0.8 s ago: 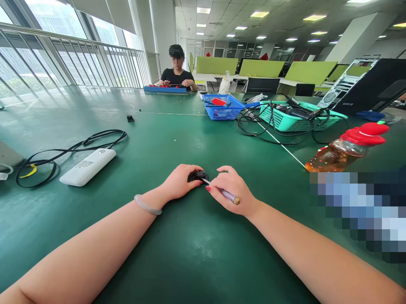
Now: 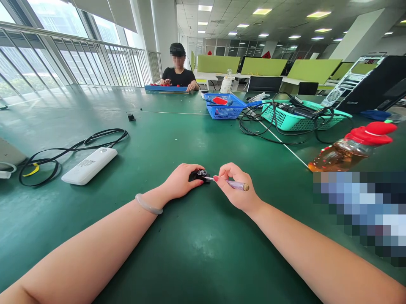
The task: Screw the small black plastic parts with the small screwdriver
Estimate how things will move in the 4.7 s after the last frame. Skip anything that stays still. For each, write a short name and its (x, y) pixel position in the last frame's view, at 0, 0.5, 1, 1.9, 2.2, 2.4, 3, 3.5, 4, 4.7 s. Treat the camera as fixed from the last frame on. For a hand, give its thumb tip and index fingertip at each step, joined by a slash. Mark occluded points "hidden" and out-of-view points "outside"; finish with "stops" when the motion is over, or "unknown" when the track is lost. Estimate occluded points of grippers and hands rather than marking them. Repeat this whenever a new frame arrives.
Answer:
small screwdriver: (228, 182) (223, 185) (224, 185) (229, 171) (229, 171) (226, 172) (228, 179) (226, 179) (226, 174) (231, 164)
small round black plastic insert: (202, 172) (202, 172) (203, 171) (211, 164) stops
left hand: (203, 181)/(205, 171) (203, 181)/(204, 170) (202, 181)/(205, 169) (201, 183)/(206, 171) (201, 183)/(206, 171) (201, 183)/(206, 171) (201, 183)/(206, 170) (202, 184)/(206, 171) (202, 179)/(205, 166) (190, 171)/(193, 169)
right hand: (215, 176)/(221, 180) (213, 182)/(220, 186) (215, 183)/(219, 187) (227, 166)/(226, 169) (226, 163)/(228, 171) (223, 165)/(224, 174) (224, 173)/(225, 180) (222, 177)/(222, 182) (225, 169)/(224, 175) (231, 159)/(227, 163)

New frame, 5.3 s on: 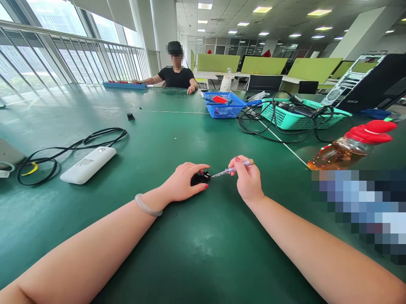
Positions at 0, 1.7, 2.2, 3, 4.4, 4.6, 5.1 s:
small screwdriver: (232, 170) (220, 166) (231, 158) (216, 165) (226, 164) (238, 160) (235, 161)
black square plastic housing: (200, 178) (194, 183) (199, 180) (167, 190) (66, 204) (66, 202) (69, 202)
thin black square plastic frame: (193, 179) (179, 174) hidden hidden (37, 206) hidden hidden
right hand: (235, 158)/(230, 171) (218, 167)/(215, 166) (231, 155)/(226, 157) (211, 163)/(211, 165) (224, 164)/(221, 165) (238, 159)/(234, 160) (236, 159)/(231, 160)

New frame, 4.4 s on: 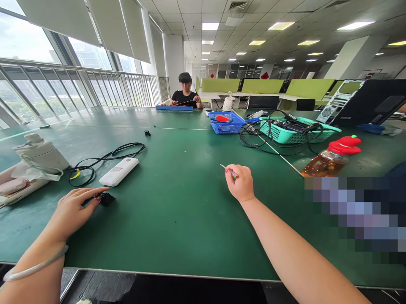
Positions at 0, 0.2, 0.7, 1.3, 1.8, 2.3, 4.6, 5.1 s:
small screwdriver: (229, 171) (238, 167) (236, 168) (237, 167) (237, 168) (237, 168) hidden hidden
black square plastic housing: (107, 200) (107, 198) (109, 198) (108, 198) (106, 200) (109, 199) (183, 197) (212, 179)
thin black square plastic frame: (91, 199) hidden hidden hidden (89, 201) (102, 195) (178, 195) (209, 178)
left hand: (99, 197)/(106, 189) (101, 198)/(107, 189) (102, 195)/(111, 186) (103, 195)/(106, 188) (95, 196)/(91, 186) (105, 197)/(107, 183) (186, 199)/(192, 194) (215, 181)/(219, 175)
right hand: (228, 170)/(226, 171) (238, 166)/(235, 167) stops

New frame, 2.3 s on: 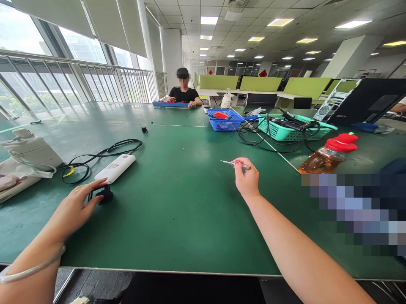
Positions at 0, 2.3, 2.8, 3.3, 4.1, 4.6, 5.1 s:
small screwdriver: (236, 165) hidden hidden (230, 210) (222, 187) (215, 191) (213, 192)
black square plastic housing: (105, 197) (181, 194) (211, 176) (208, 178) stops
thin black square plastic frame: (97, 193) (176, 192) (208, 175) (203, 176) stops
left hand: (100, 195)/(103, 181) (184, 195)/(191, 190) (214, 178)/(218, 172) (210, 181)/(212, 170) (210, 181)/(212, 173) stops

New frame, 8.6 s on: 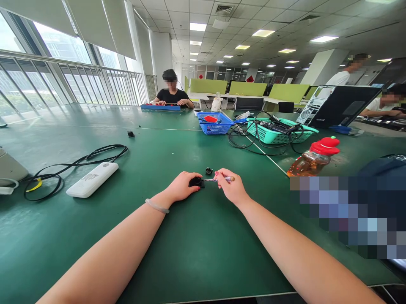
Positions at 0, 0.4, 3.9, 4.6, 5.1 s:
small screwdriver: (219, 180) (219, 182) hidden hidden (307, 212)
left hand: (198, 188)/(203, 177) (199, 188)/(203, 178) (189, 176)/(191, 171) stops

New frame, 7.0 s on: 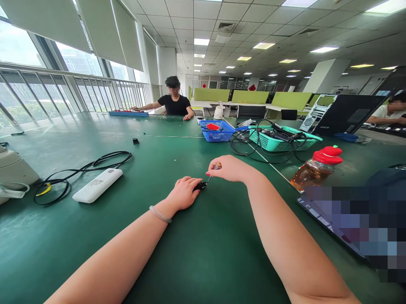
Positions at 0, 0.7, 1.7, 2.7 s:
small screwdriver: (213, 172) (208, 177) (220, 180) (211, 186)
black square plastic housing: (198, 187) (197, 193) (196, 192) (89, 228)
left hand: (198, 190)/(202, 180) (205, 195)/(205, 183) (203, 195)/(201, 192) (98, 234)/(103, 224)
right hand: (207, 173)/(211, 176) (202, 176)/(207, 180) (221, 166)/(221, 179) (207, 182)/(216, 192)

